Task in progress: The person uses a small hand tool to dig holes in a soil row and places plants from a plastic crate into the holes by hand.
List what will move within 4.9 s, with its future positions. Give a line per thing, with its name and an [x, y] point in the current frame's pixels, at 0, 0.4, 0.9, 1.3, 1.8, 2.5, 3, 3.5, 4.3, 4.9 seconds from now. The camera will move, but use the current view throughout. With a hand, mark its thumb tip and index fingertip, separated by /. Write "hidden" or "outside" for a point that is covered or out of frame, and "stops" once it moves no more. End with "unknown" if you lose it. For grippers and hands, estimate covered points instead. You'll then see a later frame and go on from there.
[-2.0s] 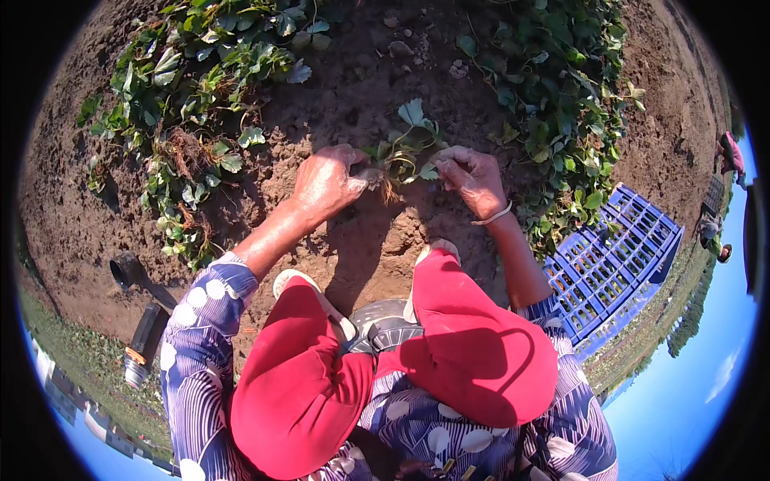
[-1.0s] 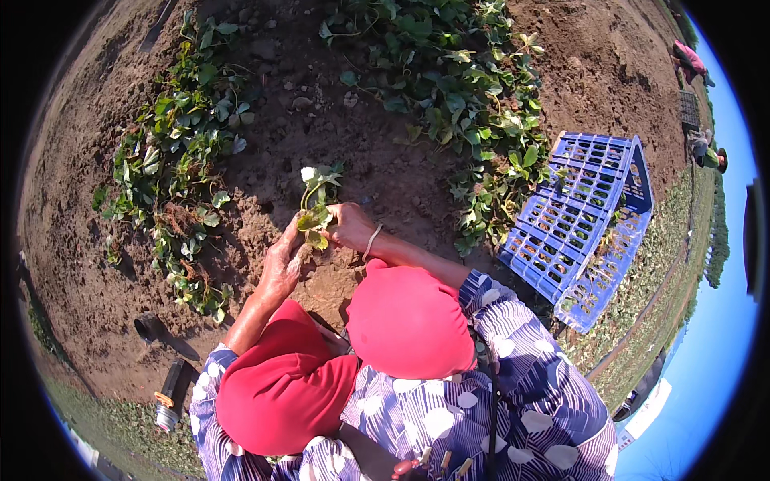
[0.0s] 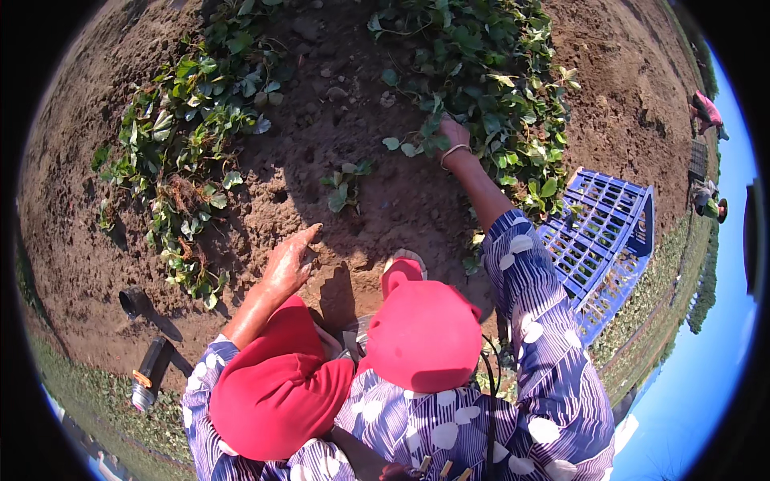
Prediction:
strawberry seedling with broad green leaves: [344, 185] [344, 185] [344, 185] [345, 193] [433, 150] [422, 147] [434, 148] [434, 146] [442, 155] hidden
strawberry seedling with yellowish leaves: hidden hidden hidden hidden hidden hidden hidden hidden [189, 203] [325, 210]
left hand: [307, 260]/[315, 226] [319, 266]/[328, 241] [312, 278]/[318, 255] [307, 282]/[316, 254] [315, 287]/[325, 260] [308, 285]/[319, 259] [308, 283]/[319, 262] [311, 279]/[322, 258] [200, 223]/[192, 207] [297, 262]/[302, 240]
right hand: [428, 137]/[433, 127] [414, 126]/[421, 115] [419, 156]/[421, 147] [352, 210]/[363, 201] [434, 168]/[433, 168] [430, 167]/[432, 160] [434, 165]/[429, 161] [441, 165]/[442, 161] [447, 176]/[451, 160] [358, 211]/[353, 207]

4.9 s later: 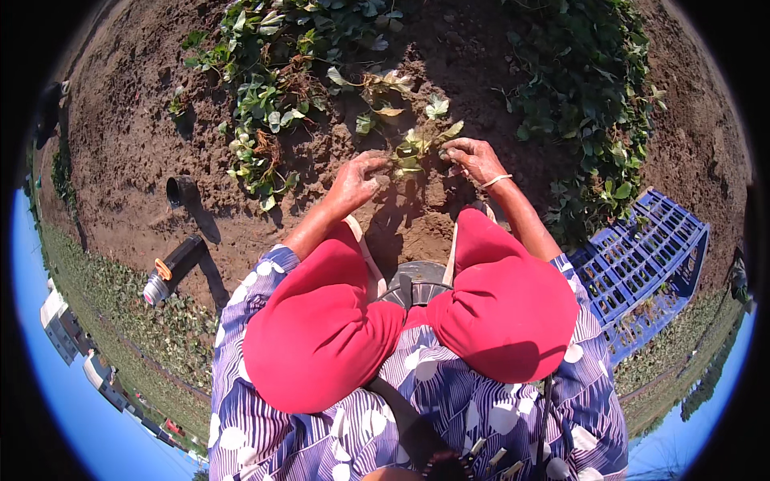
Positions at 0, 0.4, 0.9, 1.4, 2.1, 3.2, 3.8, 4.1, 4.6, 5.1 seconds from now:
strawberry seedling with yellowish leaves: [421, 138] [408, 137] [430, 140] [443, 140] [535, 161] [533, 146] hidden hidden hidden hidden
strawberry seedling with gray-green leaves: [380, 88] [380, 88] [380, 88] [380, 88] [380, 88] [380, 88] [380, 88] [369, 94] [443, 133] [545, 189]
left hand: [377, 183]/[388, 164] [376, 175]/[383, 170] [392, 187]/[403, 177] [403, 197]/[411, 188] [378, 206]/[385, 198] [354, 193]/[361, 180] [335, 133]/[343, 112] [339, 103]/[347, 90] [420, 156]/[423, 141] [386, 180]/[387, 153]
right hand: [450, 152]/[444, 148] [430, 169]/[423, 172] [451, 147]/[435, 158] [434, 184]/[433, 179] [518, 170]/[524, 169] [512, 174]/[516, 170] [513, 175]/[505, 169] [479, 176]/[472, 168] [419, 159]/[413, 157] [521, 186]/[523, 183]

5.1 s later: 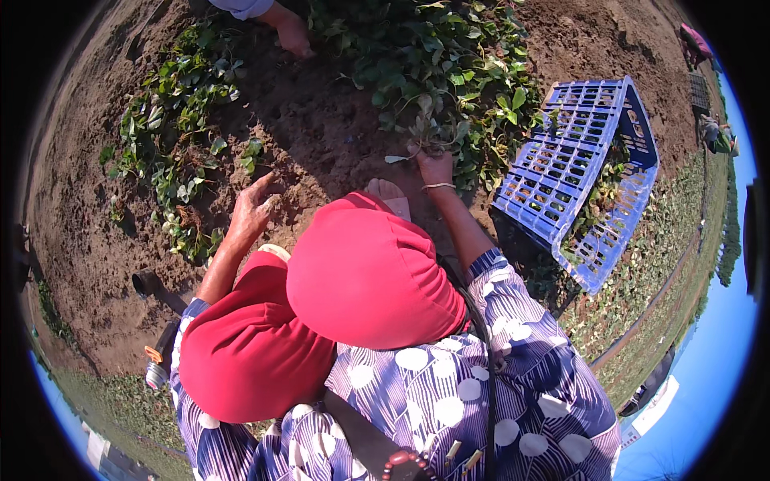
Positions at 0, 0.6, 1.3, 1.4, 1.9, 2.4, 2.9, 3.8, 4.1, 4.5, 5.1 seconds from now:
small green strawberry seedling: [250, 156] [250, 156] [250, 156] [250, 156] [250, 156] [250, 156] [250, 156] [258, 143] [289, 148] [462, 162] [441, 158]
left hand: [278, 197]/[274, 176] [287, 226]/[293, 206] [298, 220]/[307, 204] [300, 220]/[308, 204] [265, 233]/[271, 212] [272, 226]/[279, 208] [279, 227]/[288, 202] [279, 168]/[268, 169] [298, 183]/[298, 177] [292, 212]/[296, 191] [288, 231]/[296, 212]
right hand: [408, 146]/[412, 142] [413, 152]/[421, 151] [405, 147]/[421, 140] [406, 147]/[422, 139] [435, 159]/[436, 158] [453, 155]/[455, 151] [456, 147]/[458, 144] [295, 165]/[297, 166] [302, 176]/[304, 177] [443, 174]/[442, 173] [422, 177]/[432, 176]

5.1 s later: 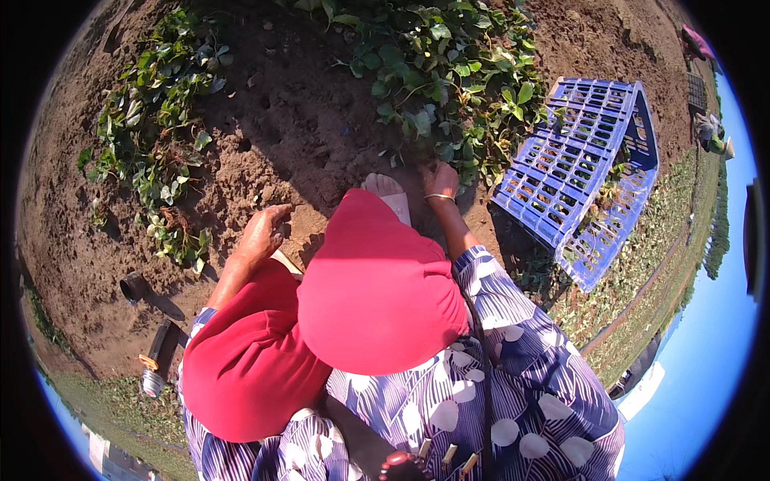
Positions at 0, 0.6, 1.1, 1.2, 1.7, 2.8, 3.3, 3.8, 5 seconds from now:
strawberry seedling with a long runner: hidden hidden hidden hidden hidden [242, 109] [248, 105] [258, 148] [258, 95]
left hand: [280, 229]/[288, 208] [282, 219]/[290, 201] [291, 226]/[300, 208] [295, 219]/[304, 202] [239, 213]/[246, 185] [206, 200]/[199, 187] [230, 128]/[225, 109] [253, 165]/[256, 148] [260, 172]/[259, 156]
right hand: [420, 170]/[431, 168] [421, 170]/[430, 170] [432, 169]/[437, 171] [432, 167]/[435, 169] [415, 173]/[413, 172] [328, 158]/[323, 158] [266, 109]/[269, 106] [267, 159]/[268, 161] [301, 55]/[300, 37]

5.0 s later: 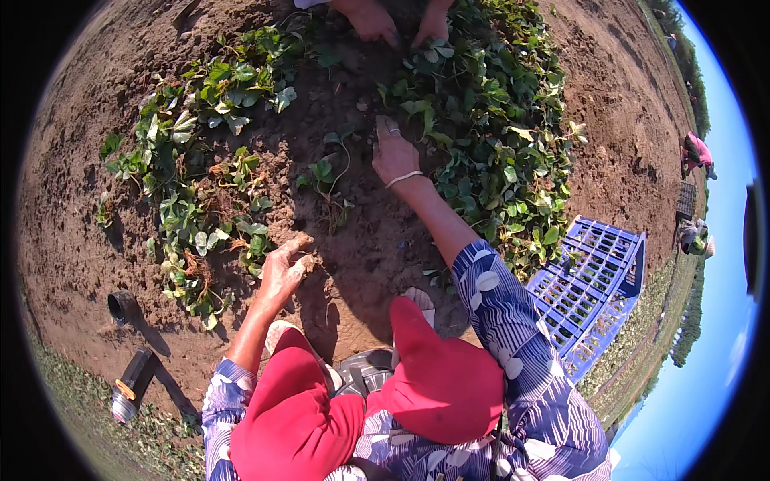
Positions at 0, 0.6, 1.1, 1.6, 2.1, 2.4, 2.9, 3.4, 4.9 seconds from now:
strawberry seedling with a long runner: [325, 183] [325, 183] [325, 183] [325, 183] [329, 174] [392, 32] [377, 64] [378, 37] hidden
small dark green strawberry seedling: [325, 55] [325, 55] [325, 55] [325, 55] [325, 55] [325, 55] [325, 55] [325, 55] [307, 67]
left hand: [307, 259]/[306, 240] [315, 265]/[316, 251] [311, 265]/[315, 253] [309, 268]/[309, 253] [304, 250]/[308, 237] [305, 249]/[305, 237] [305, 249]/[306, 238] [307, 254]/[311, 241] [297, 244]/[302, 232]
right hand: [373, 148]/[377, 127] [403, 144]/[405, 115] [406, 141]/[404, 132] [379, 177]/[375, 166] [340, 185]/[342, 183] [392, 51]/[400, 54] [368, 85]/[378, 81] [379, 53]/[384, 50] [316, 55]/[328, 48]

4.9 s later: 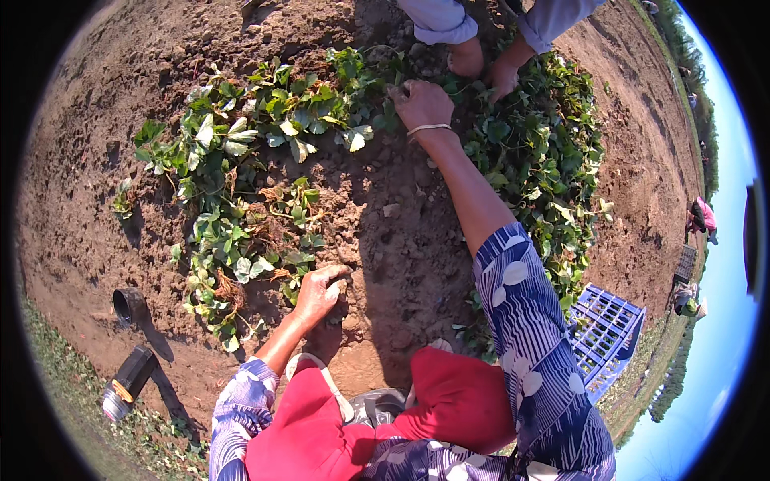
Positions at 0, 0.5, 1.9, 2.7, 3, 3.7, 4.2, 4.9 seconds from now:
small dark green strawberry seedling: [387, 108] [387, 105] [443, 116] [434, 107] [442, 104] [440, 111] [439, 105] [439, 105]
right hand: [396, 96]/[407, 91] [394, 119]/[392, 98] [441, 134]/[442, 127] [437, 133]/[438, 130] [453, 134]/[450, 129] [443, 128]/[451, 105] [441, 126]/[450, 94] [453, 111]/[444, 98]

